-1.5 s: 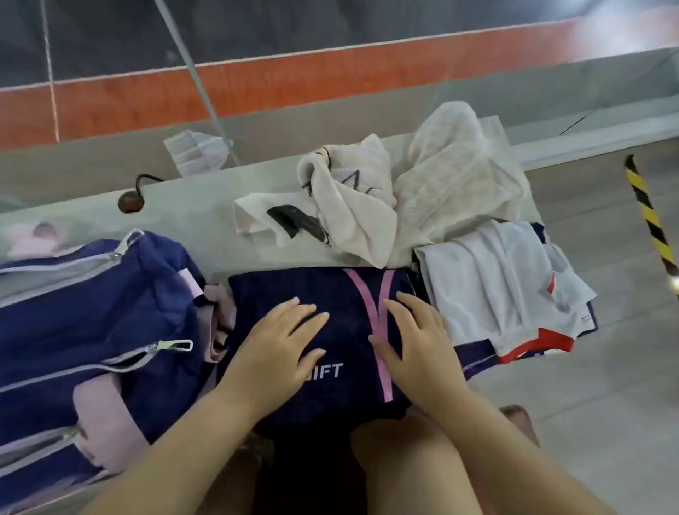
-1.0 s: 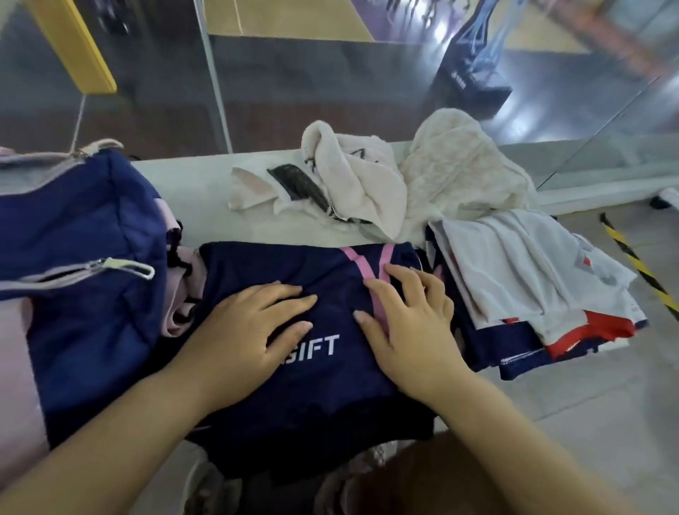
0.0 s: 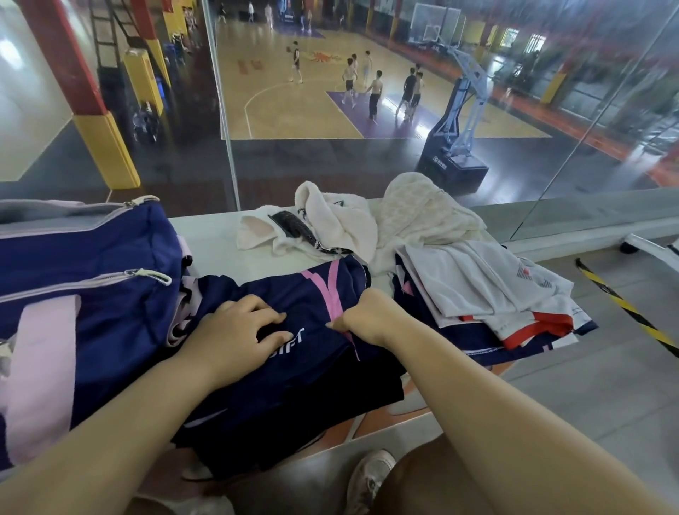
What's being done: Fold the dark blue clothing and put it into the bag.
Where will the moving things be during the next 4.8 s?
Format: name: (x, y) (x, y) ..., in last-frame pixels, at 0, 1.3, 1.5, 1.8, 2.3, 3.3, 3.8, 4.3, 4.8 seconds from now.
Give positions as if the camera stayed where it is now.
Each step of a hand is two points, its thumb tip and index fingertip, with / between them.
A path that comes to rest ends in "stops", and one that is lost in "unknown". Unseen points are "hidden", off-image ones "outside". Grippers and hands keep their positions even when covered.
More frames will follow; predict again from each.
dark blue clothing with pink trim: (302, 356) (312, 326) (312, 314) (309, 324) (308, 347) (299, 360) (309, 342) (320, 325) (315, 320)
left hand: (295, 330)/(290, 314) (310, 264)/(308, 256) (302, 233)/(303, 229) (276, 280)/(299, 263) (253, 336)/(295, 309) (257, 426)/(281, 325) (296, 413)/(284, 320) (289, 336)/(302, 290) (297, 336)/(301, 294)
right hand: (326, 324)/(353, 323) (345, 293)/(332, 263) (347, 244)/(340, 235) (360, 271)/(342, 259) (335, 346)/(303, 244) (271, 428)/(327, 307) (338, 360)/(342, 325) (335, 362)/(336, 281) (336, 338)/(327, 287)

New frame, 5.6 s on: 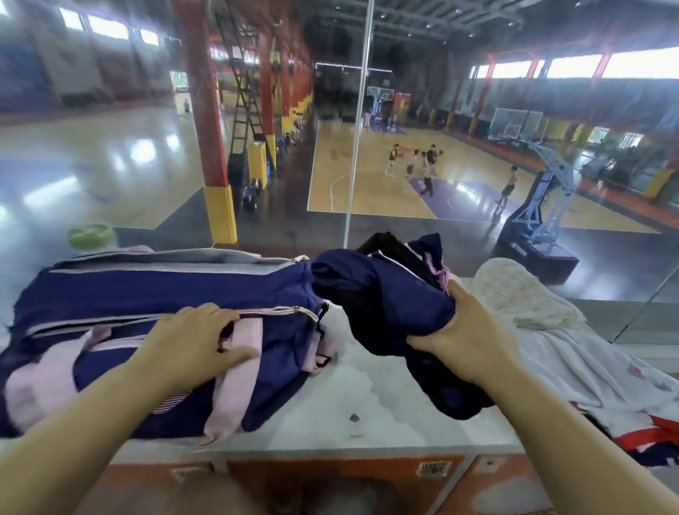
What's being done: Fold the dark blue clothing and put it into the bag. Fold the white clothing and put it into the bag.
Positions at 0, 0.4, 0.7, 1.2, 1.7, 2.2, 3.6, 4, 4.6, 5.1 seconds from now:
dark blue clothing with pink trim: (398, 306) (372, 288) (370, 274) (310, 293) (248, 356) (238, 314) (232, 296) (237, 314) (260, 336) hidden
blue duffel bag with pink straps: (175, 340) (189, 343) (217, 358) (231, 374) (212, 383) (214, 379) (218, 365) (227, 369) (229, 366) (338, 325)
left hand: (260, 347)/(243, 318) (294, 359)/(285, 352) (310, 338)/(316, 344) (229, 298)/(231, 300) (235, 225)/(233, 233) (219, 265)/(214, 255) (211, 434)/(251, 401) (192, 393)/(212, 361) (197, 354)/(204, 340) (382, 352)/(372, 339)
right hand: (413, 335)/(431, 303) (389, 320)/(417, 295) (391, 300)/(419, 275) (366, 309)/(360, 252) (309, 338)/(272, 299) (260, 326)/(283, 302) (222, 261)/(246, 269) (265, 323)/(259, 291) (285, 346)/(268, 314) (436, 356)/(428, 323)

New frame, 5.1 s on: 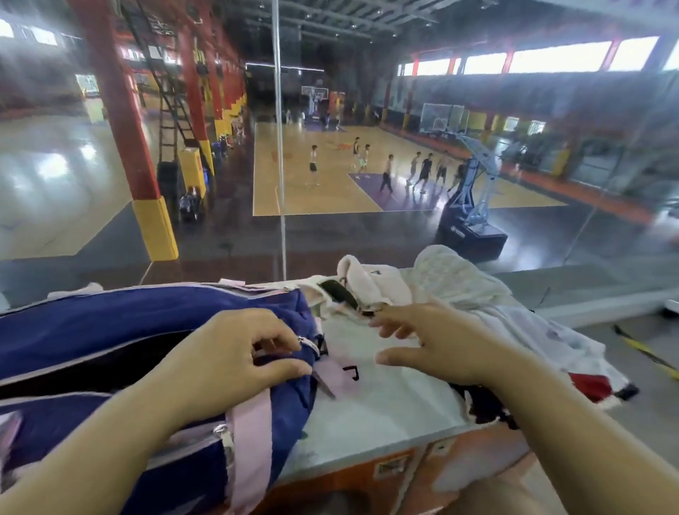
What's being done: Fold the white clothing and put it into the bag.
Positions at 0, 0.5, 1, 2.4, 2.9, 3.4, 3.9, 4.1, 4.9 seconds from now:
white clothing with red and navy trim: (546, 350) (544, 341) (545, 345) (508, 359) (499, 358) (496, 363) (494, 374) (490, 375) (356, 273)
blue duffel bag with pink straps: (149, 393) (149, 393) (149, 393) (149, 393) (149, 393) (149, 393) (149, 393) (149, 393) (123, 411)
left hand: (314, 368)/(305, 355) (457, 376)/(451, 364) (470, 399)/(484, 342) (482, 355)/(451, 339) (486, 350)/(465, 336) (480, 369)/(474, 349) (478, 387)/(474, 345) (481, 393)/(471, 347) (191, 357)/(187, 362)
right hand: (374, 360)/(365, 325) (457, 373)/(499, 336) (497, 398)/(499, 367) (489, 361)/(495, 356) (493, 365)/(500, 321) (489, 381)/(478, 354) (493, 401)/(474, 344) (486, 405)/(476, 345) (366, 304)/(391, 234)

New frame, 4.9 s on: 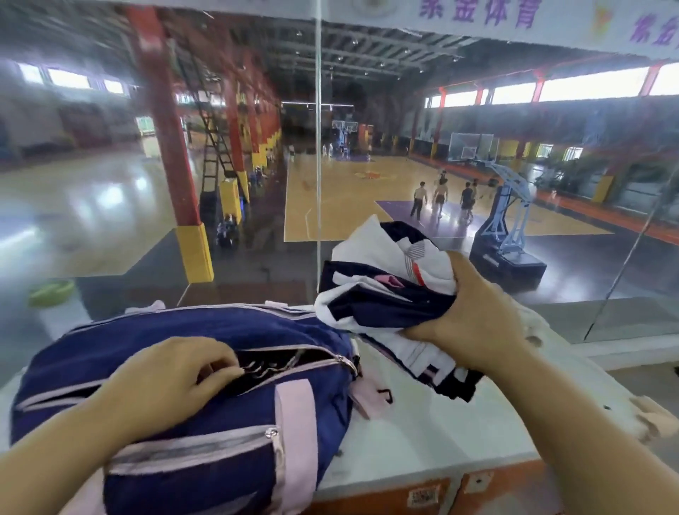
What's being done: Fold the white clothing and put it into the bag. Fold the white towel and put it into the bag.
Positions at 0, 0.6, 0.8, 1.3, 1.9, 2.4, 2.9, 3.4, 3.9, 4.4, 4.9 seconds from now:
white clothing with red and navy trim: (393, 297) (189, 330) (157, 357) (166, 401) (79, 389) (105, 405) (113, 394) (167, 387) hidden hidden hidden
blue duffel bag with pink straps: (196, 409) (204, 435) (199, 435) (189, 437) (183, 429) (182, 430) (166, 438) (215, 395) stops
white textured towel: (530, 324) (530, 324) (530, 324) (530, 324) (530, 324) (530, 324) (530, 324) (530, 324) (530, 324) (492, 324) (512, 342)
left hand: (246, 368)/(242, 372) (110, 383)/(110, 393) (101, 388)/(103, 350) (72, 432)/(87, 346) (59, 434)/(69, 365) (58, 436)/(78, 335) (84, 387)/(108, 354) (363, 370)/(355, 357) (443, 333)/(445, 328) (452, 329)/(438, 321) (469, 353)/(465, 355)
right hand: (401, 327)/(423, 263) (210, 361)/(223, 277) (187, 384)/(190, 299) (212, 382)/(178, 342) (91, 417)/(87, 362) (146, 426)/(124, 381) (171, 408)/(168, 379) (423, 366)/(418, 339) (469, 332)/(477, 300) (489, 343)/(485, 343) (523, 338)/(522, 344)

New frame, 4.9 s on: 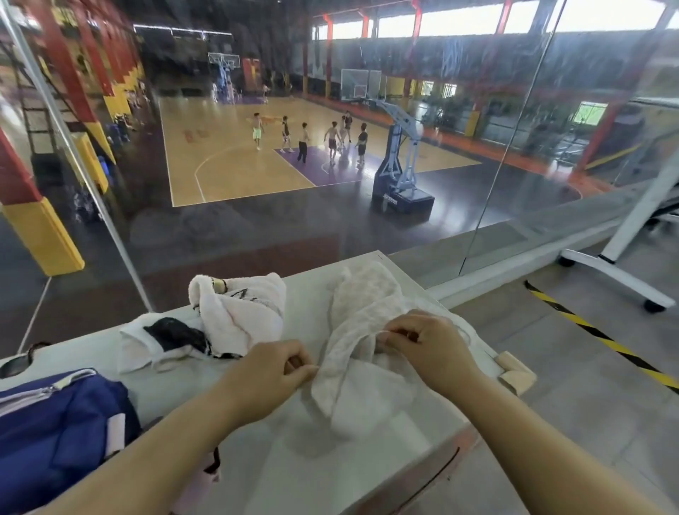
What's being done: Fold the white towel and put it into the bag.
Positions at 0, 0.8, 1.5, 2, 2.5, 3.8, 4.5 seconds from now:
white textured towel: (366, 345) (349, 334) (381, 355) (418, 356) (377, 315) (389, 412) (384, 428)
left hand: (317, 369)/(312, 373) (259, 298)/(261, 317) (359, 358)/(365, 343) (394, 360)/(394, 365) (306, 227)/(320, 232) (322, 407)/(333, 409) (374, 419)/(338, 372)
right hand: (381, 333)/(381, 340) (405, 294)/(400, 297) (413, 288)/(428, 314) (485, 323)/(497, 326) (454, 264)/(453, 246) (461, 333)/(447, 329) (422, 403)/(431, 341)

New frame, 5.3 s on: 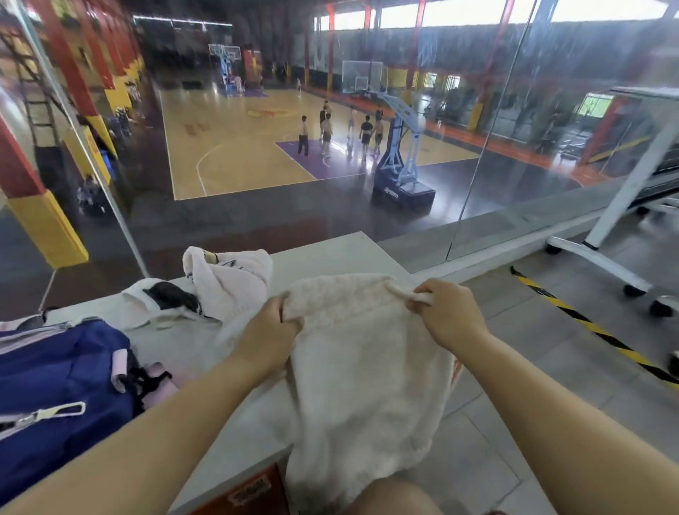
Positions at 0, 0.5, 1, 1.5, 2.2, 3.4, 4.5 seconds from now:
white textured towel: (361, 377) (349, 351) (318, 353) (305, 357) (286, 341) (325, 361) (368, 386)
left hand: (301, 315)/(298, 299) (257, 265)/(250, 280) (202, 241)/(183, 259) (150, 254)/(122, 258) (24, 134)/outside (74, 120)/(93, 143) (246, 376)/(248, 377)
right hand: (414, 300)/(410, 303) (396, 217)/(405, 219) (397, 201)/(408, 211) (425, 199)/(438, 177) (504, 123)/(515, 88) (534, 143)/(565, 146) (501, 348)/(510, 361)

